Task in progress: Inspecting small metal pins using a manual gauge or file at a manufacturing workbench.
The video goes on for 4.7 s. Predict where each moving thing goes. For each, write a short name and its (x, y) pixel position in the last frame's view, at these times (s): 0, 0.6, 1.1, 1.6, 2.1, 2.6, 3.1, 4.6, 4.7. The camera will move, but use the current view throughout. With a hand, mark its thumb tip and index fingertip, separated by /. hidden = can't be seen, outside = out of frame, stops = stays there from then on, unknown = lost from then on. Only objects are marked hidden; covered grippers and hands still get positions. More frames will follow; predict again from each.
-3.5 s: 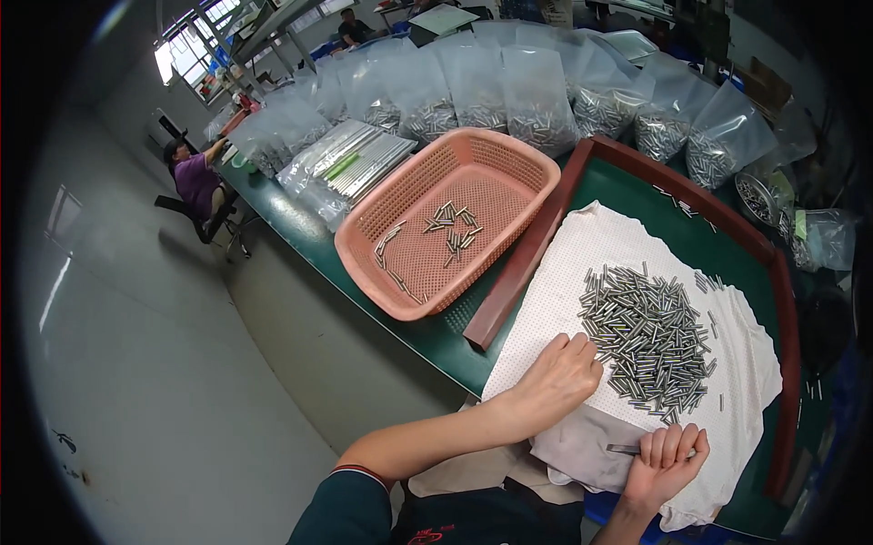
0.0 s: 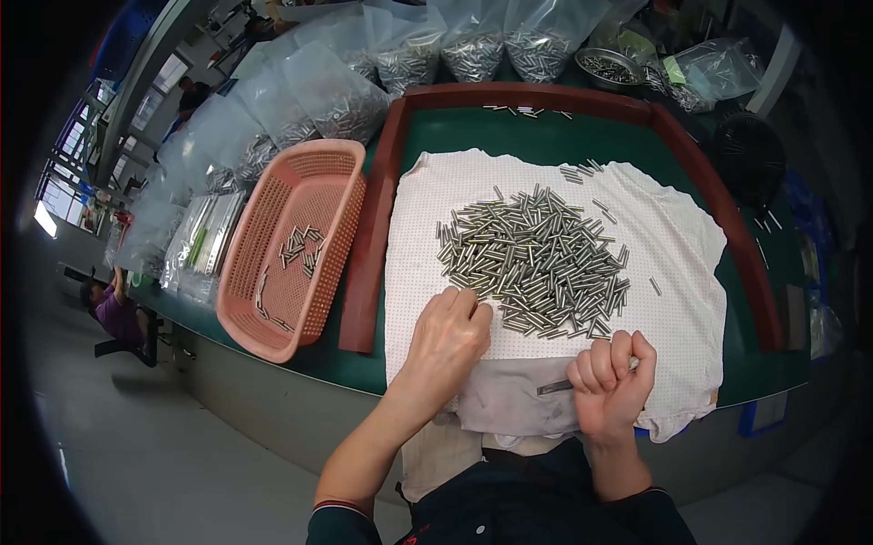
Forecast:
pair of small metal pins: hidden (500, 372) (522, 391) (521, 395) (524, 391) (524, 391) (524, 391) (471, 343) (471, 343)
left hand: (474, 330)/(477, 321) (501, 381)/(509, 366) (510, 397)/(516, 387) (499, 411)/(514, 397) (509, 401)/(514, 392) (502, 402)/(516, 392) (511, 400)/(519, 387) (456, 340)/(478, 332) (454, 342)/(474, 332)

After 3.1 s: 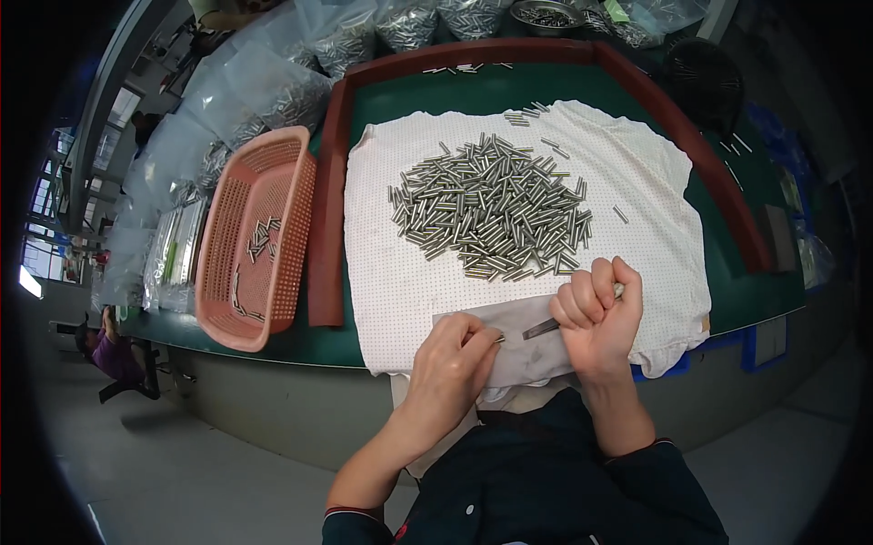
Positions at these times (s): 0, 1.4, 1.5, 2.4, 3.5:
pair of small metal pins: (498, 339) (436, 298) (435, 298) hidden hidden
left hand: (486, 351)/(491, 335) (420, 297)/(442, 287) (418, 299)/(437, 287) (401, 276)/(400, 266) (429, 285)/(432, 274)

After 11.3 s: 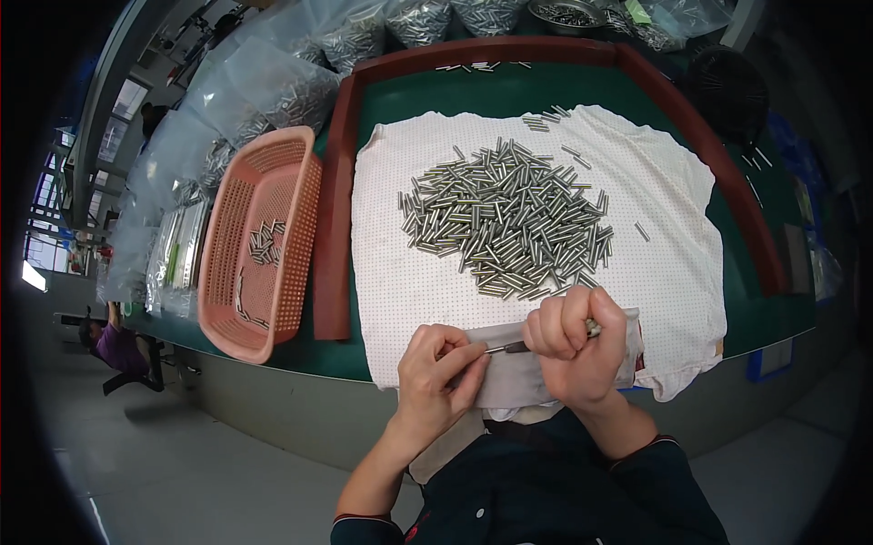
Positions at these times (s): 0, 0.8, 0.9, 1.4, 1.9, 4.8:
small metal pin: (492, 350) (495, 348) (495, 349) (496, 348) (498, 349) (428, 282)
left hand: (478, 360)/(476, 348) (483, 360)/(482, 350) (484, 360)/(482, 349) (487, 360)/(483, 350) (481, 364)/(485, 350) (416, 279)/(437, 272)

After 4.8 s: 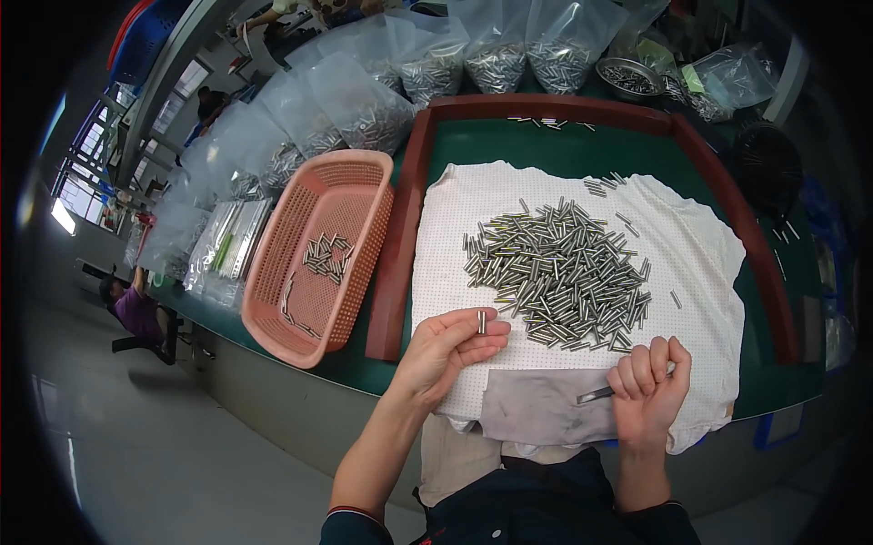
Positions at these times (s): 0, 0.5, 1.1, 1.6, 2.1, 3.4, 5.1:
flat metal hand file: hidden (616, 388) (617, 390) (594, 393) (579, 387) (614, 382) (618, 385)
small metal pin: (480, 323) (503, 340) (518, 372) (529, 397) (533, 395) hidden hidden
small metal pin: (484, 323) (510, 343) (531, 392) (530, 386) (530, 386) hidden hidden
left hand: (471, 318)/(489, 314) (498, 345)/(504, 332) (524, 408)/(528, 398) (515, 409)/(521, 399) (519, 405)/(521, 396) (520, 396)/(527, 386) (469, 316)/(467, 309)

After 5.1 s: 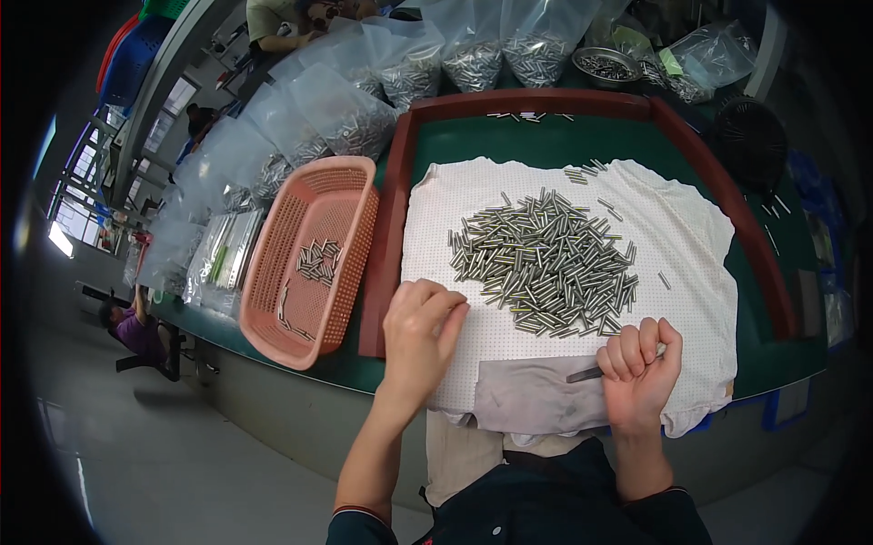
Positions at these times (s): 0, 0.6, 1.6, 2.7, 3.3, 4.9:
flat metal hand file: (607, 368) (604, 370) hidden (567, 381) hidden hidden
pair of small metal pins: hidden (489, 304) (534, 391) (527, 391) (529, 388) (486, 350)
left hand: (453, 309)/(450, 302) (476, 313)/(479, 304) (512, 406)/(523, 392) (513, 399)/(517, 386) (513, 397)/(519, 388) (474, 353)/(488, 339)

